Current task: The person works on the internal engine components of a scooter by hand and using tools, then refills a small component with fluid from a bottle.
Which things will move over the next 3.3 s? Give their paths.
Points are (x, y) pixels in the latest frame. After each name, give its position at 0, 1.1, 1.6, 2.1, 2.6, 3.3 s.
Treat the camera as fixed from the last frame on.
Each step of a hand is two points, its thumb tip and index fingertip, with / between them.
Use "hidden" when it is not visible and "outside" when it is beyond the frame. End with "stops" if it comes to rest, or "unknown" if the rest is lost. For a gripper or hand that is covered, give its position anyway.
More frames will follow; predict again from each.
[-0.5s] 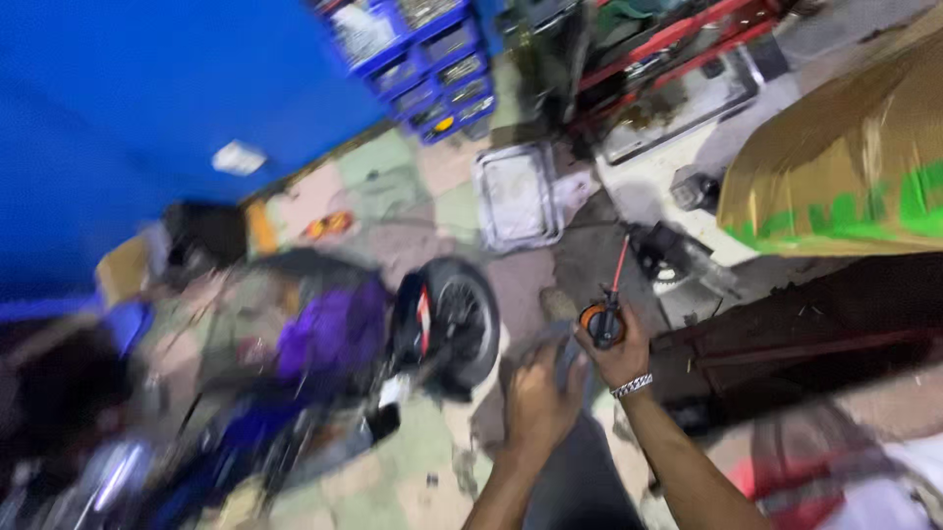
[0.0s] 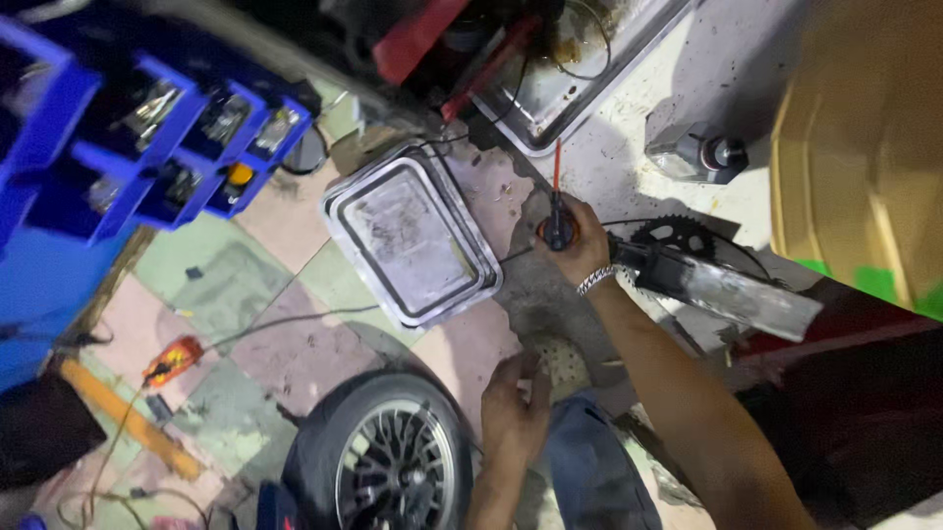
orange spray can with red straw: (557, 231) (534, 216) outside outside outside outside
left hand: (540, 372)/(533, 356) (518, 365)/(515, 352) outside outside outside outside
right hand: (533, 244)/(559, 198) (519, 235)/(543, 197) outside/(510, 488) outside outside outside

